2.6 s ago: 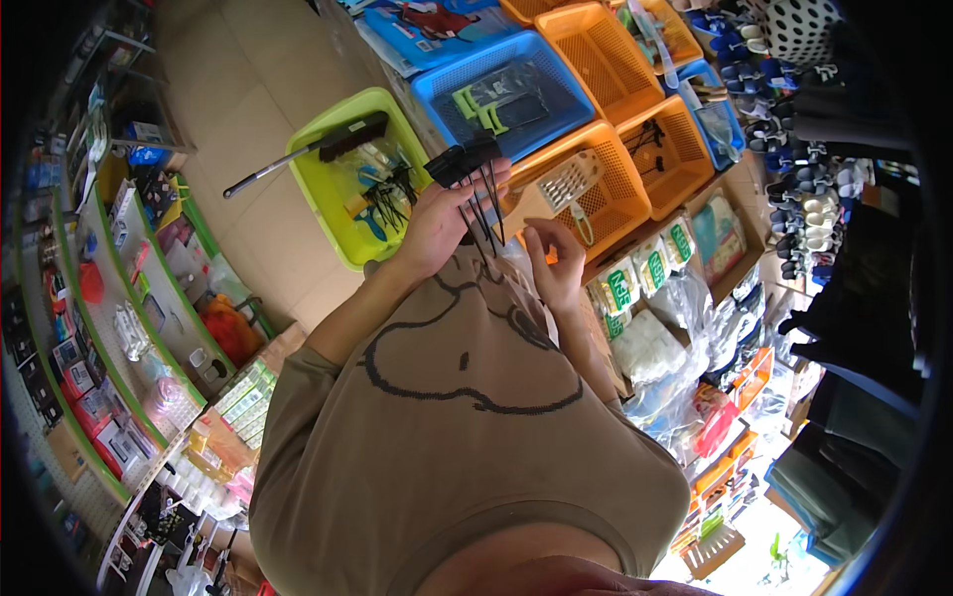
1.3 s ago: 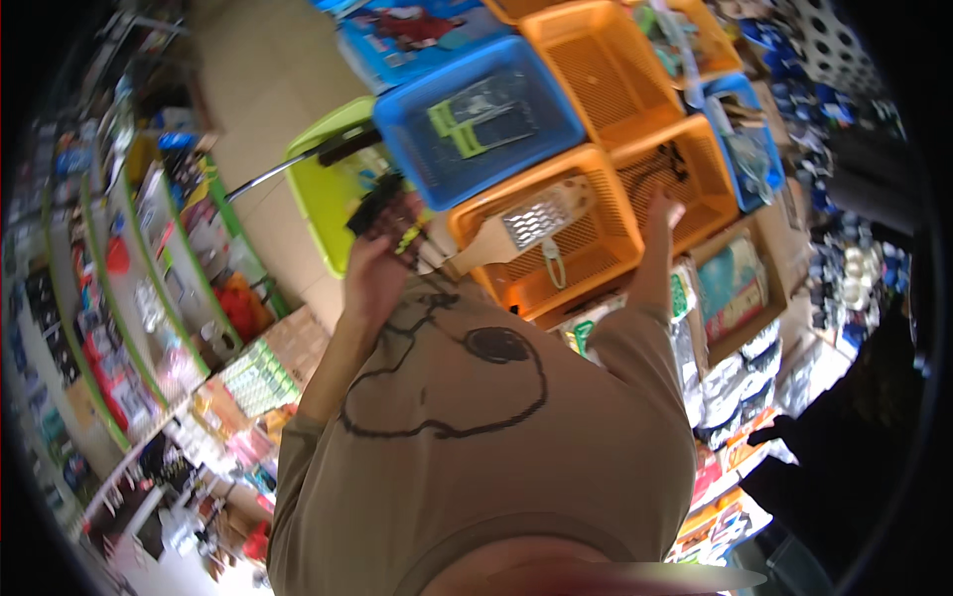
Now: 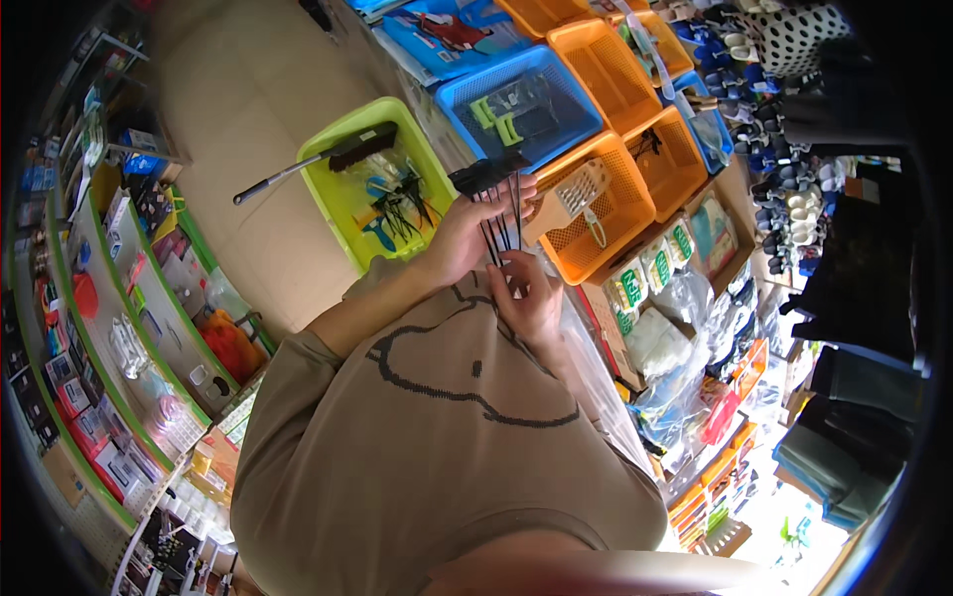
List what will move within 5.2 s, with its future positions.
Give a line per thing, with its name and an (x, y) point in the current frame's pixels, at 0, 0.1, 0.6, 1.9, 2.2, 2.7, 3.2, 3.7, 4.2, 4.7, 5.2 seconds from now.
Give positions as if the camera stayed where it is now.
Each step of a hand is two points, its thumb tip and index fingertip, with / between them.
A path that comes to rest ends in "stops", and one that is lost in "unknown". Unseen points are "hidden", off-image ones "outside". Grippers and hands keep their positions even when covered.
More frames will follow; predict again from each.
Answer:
bunch of black display hooks: (494, 201) (488, 205) hidden (518, 183) (508, 191) (520, 186) (535, 182) (537, 173) (518, 172) (465, 195) (439, 206)
black display hook: hidden hidden hidden hidden hidden hidden (643, 155) (656, 139) (617, 173) (500, 202) (473, 208)
right hand: (497, 270)/(505, 260) (491, 276)/(501, 268) (516, 281)/(523, 277) (631, 175)/(633, 184) (613, 178)/(620, 185) (618, 182)/(622, 188) (639, 174)/(634, 171) (647, 187)/(640, 174) (605, 240)/(596, 226) (521, 280)/(508, 265) (476, 299)/(466, 283)

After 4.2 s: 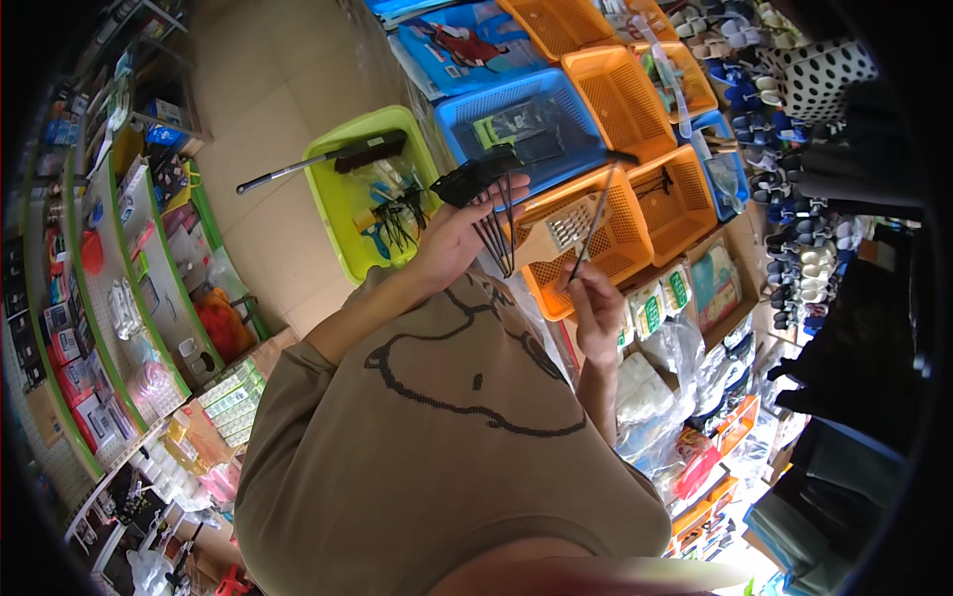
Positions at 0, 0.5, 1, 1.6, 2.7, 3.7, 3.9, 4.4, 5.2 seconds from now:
bunch of black display hooks: (485, 201) (422, 221) (397, 228) (414, 227) (468, 208) (452, 231) (445, 238) (463, 226) (478, 200)
black display hook: (599, 212) (468, 230) (434, 234) (437, 237) hidden hidden hidden hidden hidden
left hand: (488, 204)/(510, 170) (435, 257)/(456, 183) (390, 215)/(438, 192) (405, 206)/(453, 190) (469, 188)/(501, 172) (424, 218)/(437, 191) (414, 231)/(427, 201) (436, 216)/(449, 191) (485, 215)/(506, 166)
right hand: (576, 282)/(568, 266) (478, 312)/(467, 295) (433, 324)/(425, 307) (438, 324)/(431, 308) (522, 298)/(521, 293) (634, 200)/(639, 213) (635, 195)/(637, 208) (650, 199)/(649, 203) (549, 274)/(553, 263)

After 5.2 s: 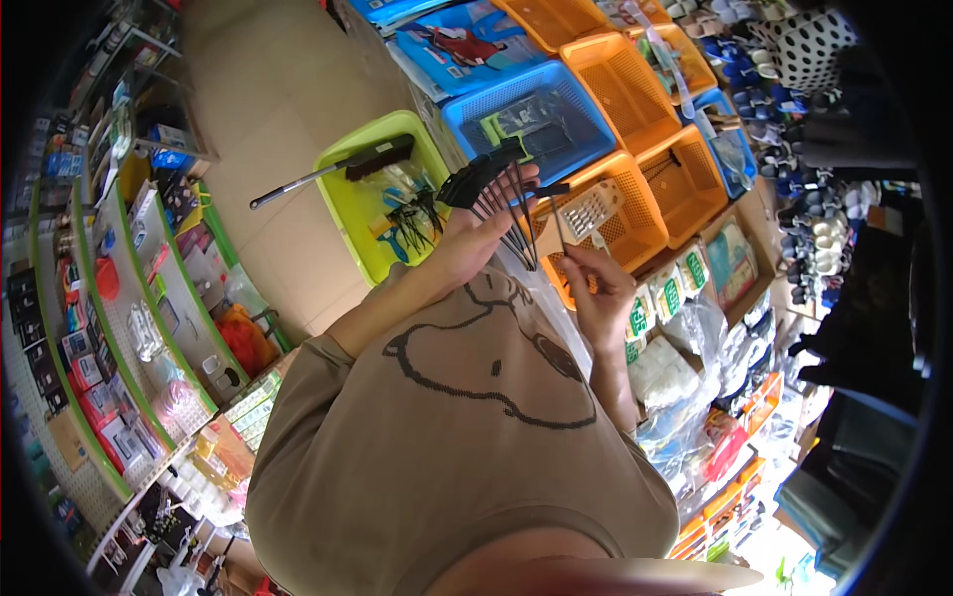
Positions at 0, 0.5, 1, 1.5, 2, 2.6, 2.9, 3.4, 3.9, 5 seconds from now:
bunch of black display hooks: (494, 195) (445, 221) (432, 227) (455, 229) (486, 211) (487, 189) (471, 213) (472, 220) (473, 232) (469, 212)
black display hook: (557, 218) (480, 224) (467, 233) (487, 230) hidden hidden hidden hidden hidden hidden
black display hook: hidden hidden hidden hidden hidden (658, 170) (658, 170) (658, 170) (663, 171) (510, 214)
left hand: (503, 209)/(518, 160) (455, 243)/(487, 187) (449, 242)/(470, 197) (463, 220)/(494, 194) (487, 197)/(517, 177) (456, 173)/(484, 145) (432, 205)/(450, 172) (433, 214)/(447, 183) (433, 226)/(450, 191) (484, 229)/(509, 169)
right hand: (568, 263)/(572, 251) (468, 289)/(469, 276) (447, 294)/(449, 283) (466, 287)/(471, 278) (498, 273)/(507, 265) (663, 188)/(662, 191) (643, 187)/(644, 195) (639, 188)/(642, 199) (644, 190)/(646, 199) (529, 288)/(531, 279)

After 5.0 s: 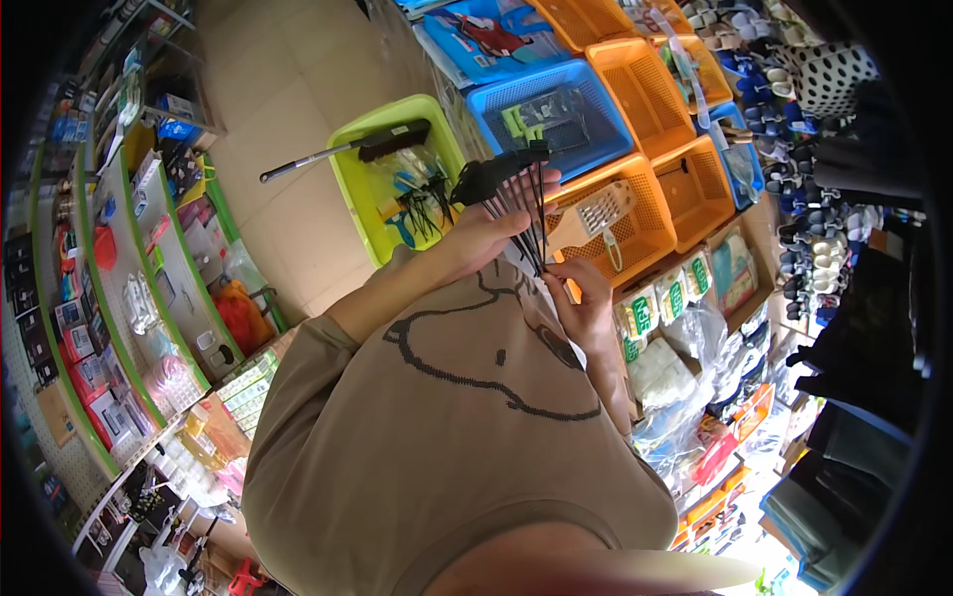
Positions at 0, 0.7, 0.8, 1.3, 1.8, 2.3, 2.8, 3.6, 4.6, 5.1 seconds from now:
bunch of black display hooks: (503, 197) (470, 197) (471, 198) (501, 196) (527, 194) (540, 191) (514, 213) (515, 191) (448, 217) (465, 217)
black display hook: (542, 203) (501, 199) (503, 199) hidden hidden hidden hidden hidden hidden hidden
black display hook: (669, 171) (669, 171) (669, 171) (669, 171) (669, 171) (669, 171) (669, 171) hidden (508, 216) (518, 215)
left hand: (521, 213)/(542, 159) (474, 186)/(512, 157) (474, 184)/(513, 157) unknown
right hand: (550, 277)/(554, 269) (513, 283)/(517, 272) (512, 284)/(517, 272) (546, 276)/(549, 269) (593, 246)/(594, 241) (665, 191)/(665, 194) (642, 183)/(643, 189) (656, 218)/(659, 207) (513, 264)/(515, 242) (514, 252)/(518, 235)

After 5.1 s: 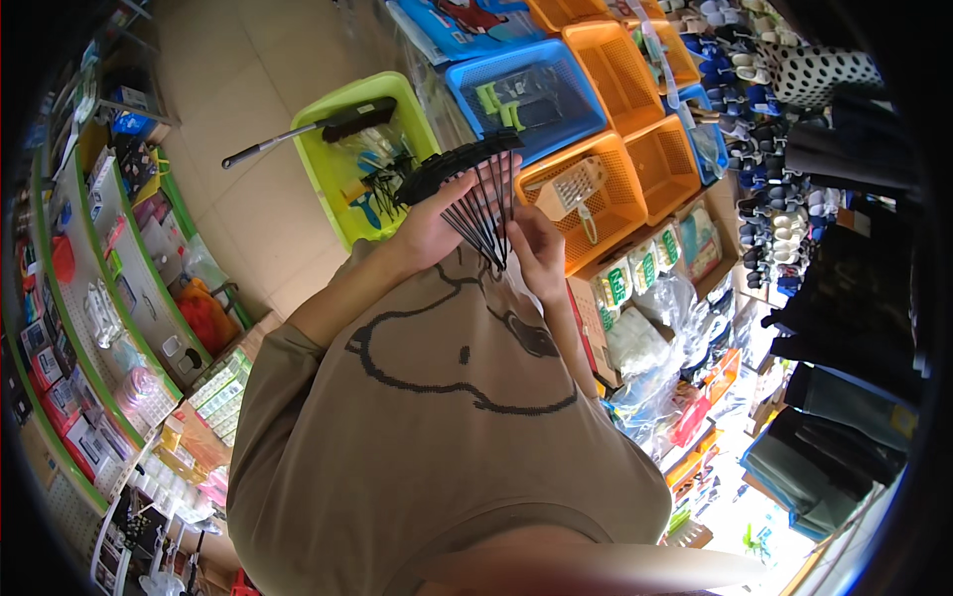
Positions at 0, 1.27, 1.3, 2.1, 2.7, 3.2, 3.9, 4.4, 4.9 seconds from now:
bunch of black display hooks: (468, 192) (528, 184) (529, 184) (538, 184) (521, 186) (497, 189) (470, 168) (303, 219) (325, 200)
black display hook: (511, 191) (545, 176) (546, 176) (553, 175) (541, 178) (531, 179) hidden hidden hidden
left hand: (468, 171)/(505, 155) (526, 165)/(552, 145) (527, 165)/(553, 146) (535, 164)/(560, 150) (518, 164)/(542, 146) (498, 165)/(526, 149) (490, 166)/(488, 152) (305, 188)/(298, 198) (321, 178)/(318, 184)
right hand: (507, 228)/(509, 211) (546, 202)/(544, 196) (546, 201)/(544, 196) (559, 200)/(556, 189) (552, 198)/(547, 189) (542, 197)/(536, 188) (557, 204)/(546, 197) (556, 214)/(545, 211) (525, 228)/(516, 225)

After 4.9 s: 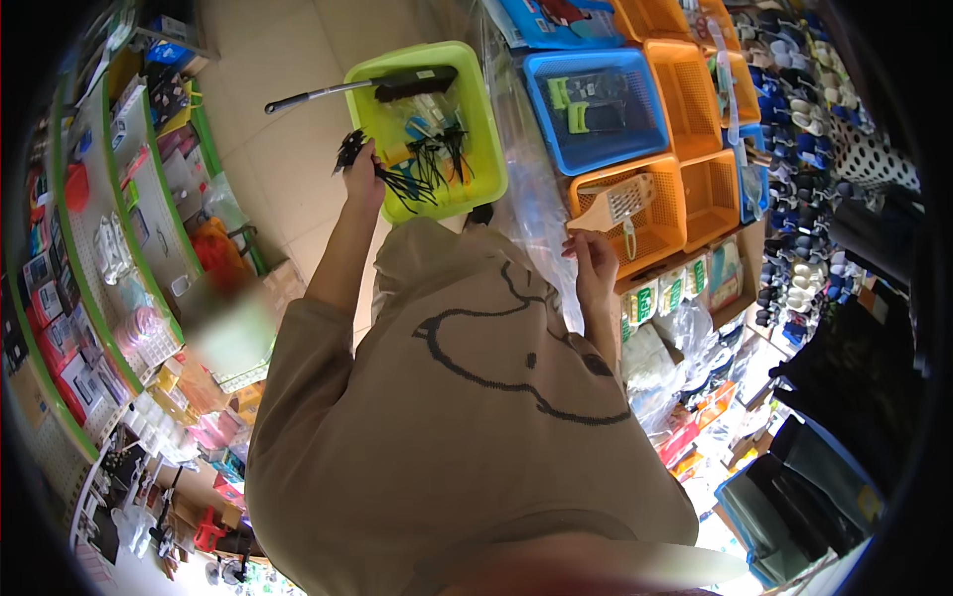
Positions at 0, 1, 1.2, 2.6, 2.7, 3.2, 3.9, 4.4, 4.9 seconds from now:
bunch of black display hooks: (375, 164) (428, 159) (429, 165) (429, 162) (422, 160) (438, 153) stops
left hand: (374, 139)/(369, 145) (430, 156)/(421, 155) (433, 159)/(427, 155) (441, 178)/(430, 165) (424, 181)/(415, 177) (568, 74)/(640, 77) (377, 508)/outside (499, 549)/(619, 588) outside/(659, 559)
right hand: (580, 238)/(572, 233) (519, 332)/(518, 321) (517, 341)/(516, 331) (503, 359)/(501, 351) (501, 356)/(498, 350) (513, 340)/(510, 341) (521, 299)/(521, 299) (520, 302)/(520, 300) (505, 320)/(504, 317)

